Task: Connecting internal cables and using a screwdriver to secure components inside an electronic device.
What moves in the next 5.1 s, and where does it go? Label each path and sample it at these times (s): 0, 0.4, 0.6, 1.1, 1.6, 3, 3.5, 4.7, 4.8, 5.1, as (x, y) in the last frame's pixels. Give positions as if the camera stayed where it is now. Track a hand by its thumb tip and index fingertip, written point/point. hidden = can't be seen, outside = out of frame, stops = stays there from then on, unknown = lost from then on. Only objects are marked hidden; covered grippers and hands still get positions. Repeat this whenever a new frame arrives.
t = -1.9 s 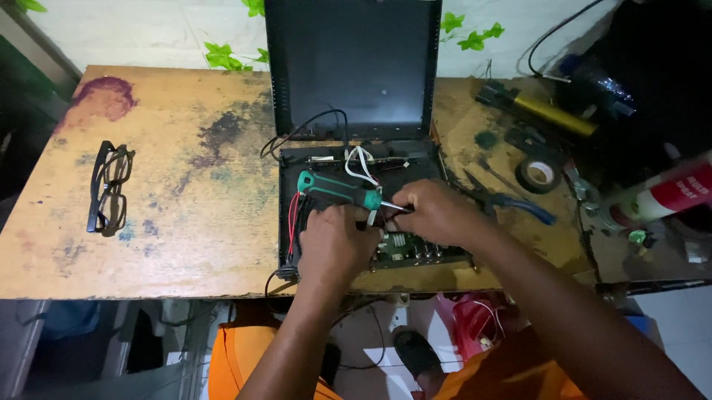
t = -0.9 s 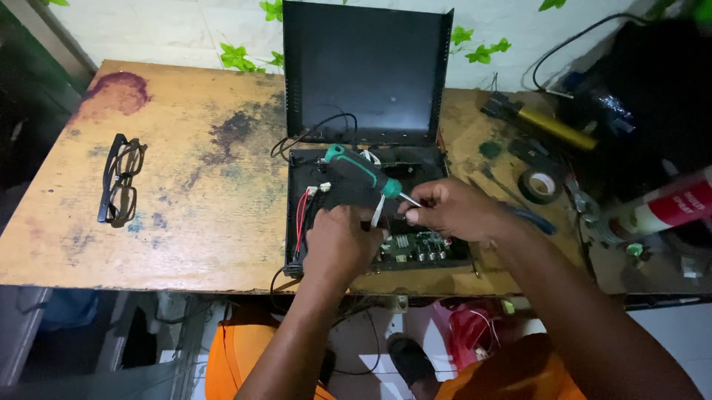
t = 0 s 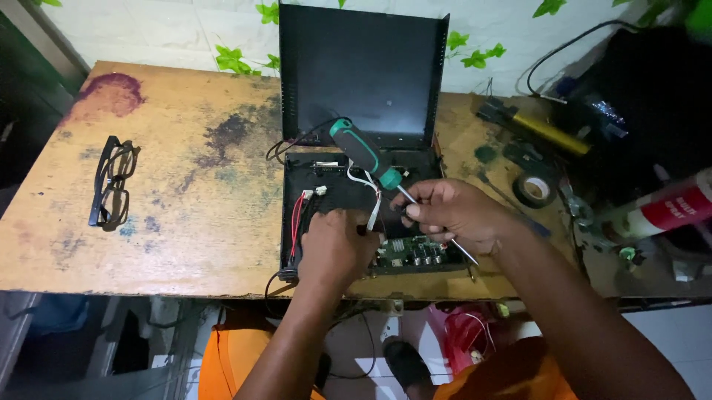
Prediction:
green and black screwdriver: (392, 179) (388, 182) (381, 188) (378, 192) (378, 192) (382, 188) (374, 193) (366, 189) stops
thin red wire: (388, 200) (390, 207) hidden hidden hidden (382, 222) (381, 224) hidden hidden hidden
left hand: (369, 229)/(370, 235) (381, 234)/(376, 234) (383, 231)/(371, 209) (378, 225)/(382, 216) (377, 226)/(381, 219) (377, 228)/(361, 200) (370, 231)/(360, 203) (373, 235)/(350, 197) stops
right hand: (406, 209)/(401, 209) (405, 211)/(400, 211) (399, 214)/(395, 218) (392, 223)/(391, 216) (391, 224)/(389, 214) (393, 226)/(396, 212) (392, 225)/(389, 215) (382, 225)/(377, 212) (379, 225)/(377, 211) (385, 223)/(378, 212)

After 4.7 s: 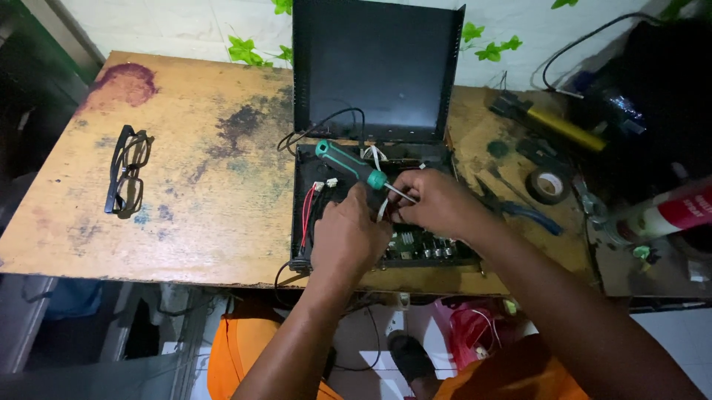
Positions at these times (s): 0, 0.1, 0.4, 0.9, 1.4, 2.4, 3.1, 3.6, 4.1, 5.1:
green and black screwdriver: (378, 180) (379, 180) (379, 180) (379, 180) (378, 180) (379, 180) (386, 182) (448, 187) (478, 238) (512, 227)
left hand: (384, 226)/(362, 188) (382, 224)/(361, 185) (386, 228)/(366, 187) (391, 230)/(367, 186) (385, 226)/(369, 188) (387, 227)/(365, 186) (384, 224)/(365, 197) (418, 274)/(425, 236) (415, 267)/(421, 244) (416, 265)/(419, 240)
right hand: (394, 216)/(389, 203) (391, 216)/(388, 203) (396, 214)/(389, 203) (391, 217)/(388, 203) (391, 216)/(388, 202) (398, 208)/(389, 202) (403, 204)/(399, 197) (458, 213)/(454, 205) (478, 264)/(479, 250) (504, 255)/(501, 245)

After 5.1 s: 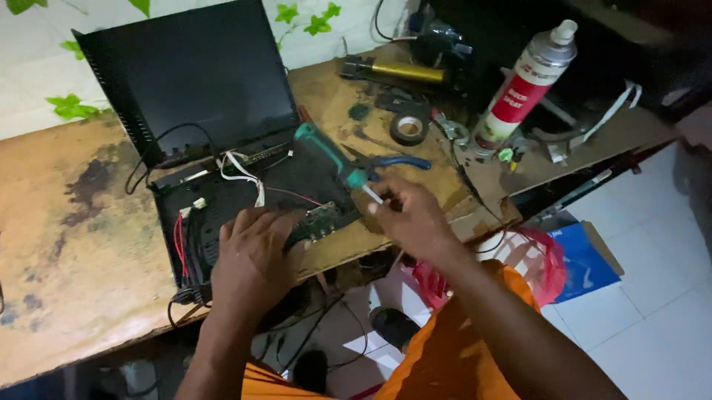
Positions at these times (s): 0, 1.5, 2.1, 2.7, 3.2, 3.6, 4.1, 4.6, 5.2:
green and black screwdriver: (357, 180) (371, 147) stops
small screw: hidden hidden hidden hidden hidden hidden (359, 282) (351, 316) hidden
left hand: (301, 248)/(300, 225) (307, 245)/(300, 219) (300, 250)/(301, 222) (304, 246)/(302, 216) (304, 247)/(302, 218) (305, 247)/(301, 221) (303, 254)/(303, 213) (349, 313)/(359, 318) (331, 325)/(335, 345)
right hand: (373, 207)/(370, 199) (396, 171)/(392, 155) (469, 159)/(477, 154) (479, 159)/(485, 156) (434, 212)/(430, 204) (392, 274)/(391, 261) (372, 286)/(374, 281) (354, 325)/(355, 319) (418, 184)/(440, 167)

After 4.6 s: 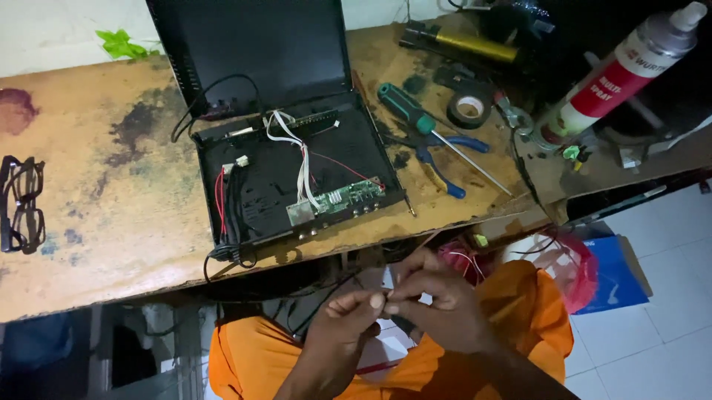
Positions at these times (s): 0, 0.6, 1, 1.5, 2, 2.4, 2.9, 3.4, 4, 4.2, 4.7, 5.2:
green and black screwdriver: (427, 124) (427, 124) (430, 119) (522, 86) (404, 311) (397, 311) (396, 315) (433, 338) (440, 335) (438, 334) (430, 334) (431, 343)
small screw: (385, 296) hidden hidden hidden (379, 281) (378, 289) (381, 293) (386, 262) hidden hidden hidden hidden
left hand: (381, 292)/(390, 299) (357, 301)/(359, 321) (359, 300)/(361, 320) (365, 294)/(361, 314) (373, 277)/(383, 289) (373, 285)/(375, 302) (378, 291)/(385, 296) (378, 257)/(381, 293) (349, 222)/(357, 182) (345, 226)/(351, 189) (345, 220)/(361, 193) (360, 218)/(362, 195)
right hand: (389, 306)/(392, 300) (475, 170)/(500, 154) (481, 170)/(470, 171) (603, 125)/(588, 102) (412, 314)/(387, 280) (403, 317)/(386, 285) (401, 322)/(386, 291) (405, 289)/(394, 259) (394, 244)/(385, 219) (389, 245)/(383, 222) (383, 246)/(380, 221) (387, 256)/(384, 215)

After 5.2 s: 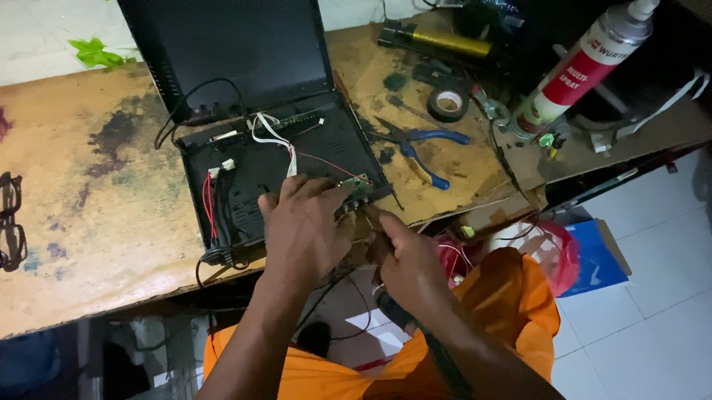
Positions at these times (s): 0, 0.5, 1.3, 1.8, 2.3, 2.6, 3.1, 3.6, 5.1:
left hand: (350, 215)/(350, 193) (351, 209)/(350, 195) (354, 199)/(352, 188) (354, 213)/(351, 196) stops
right hand: (378, 250)/(373, 211) (376, 252)/(368, 207) (381, 246)/(370, 227) (381, 240)/(380, 227) (376, 235)/(373, 229) (381, 238)/(381, 233) (379, 233)/(374, 241) (381, 230)/(374, 241) (374, 235)/(366, 215)

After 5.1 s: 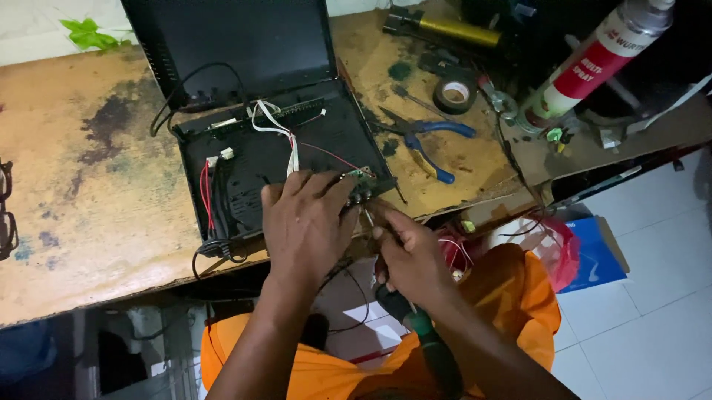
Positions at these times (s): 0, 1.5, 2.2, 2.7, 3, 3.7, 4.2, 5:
right hand: (378, 228)/(369, 208) (381, 230)/(382, 215) (378, 224)/(378, 212) (380, 224)/(377, 213) (378, 224)/(376, 213) (380, 224)/(374, 216) (378, 224)/(373, 217) (376, 228)/(372, 228)

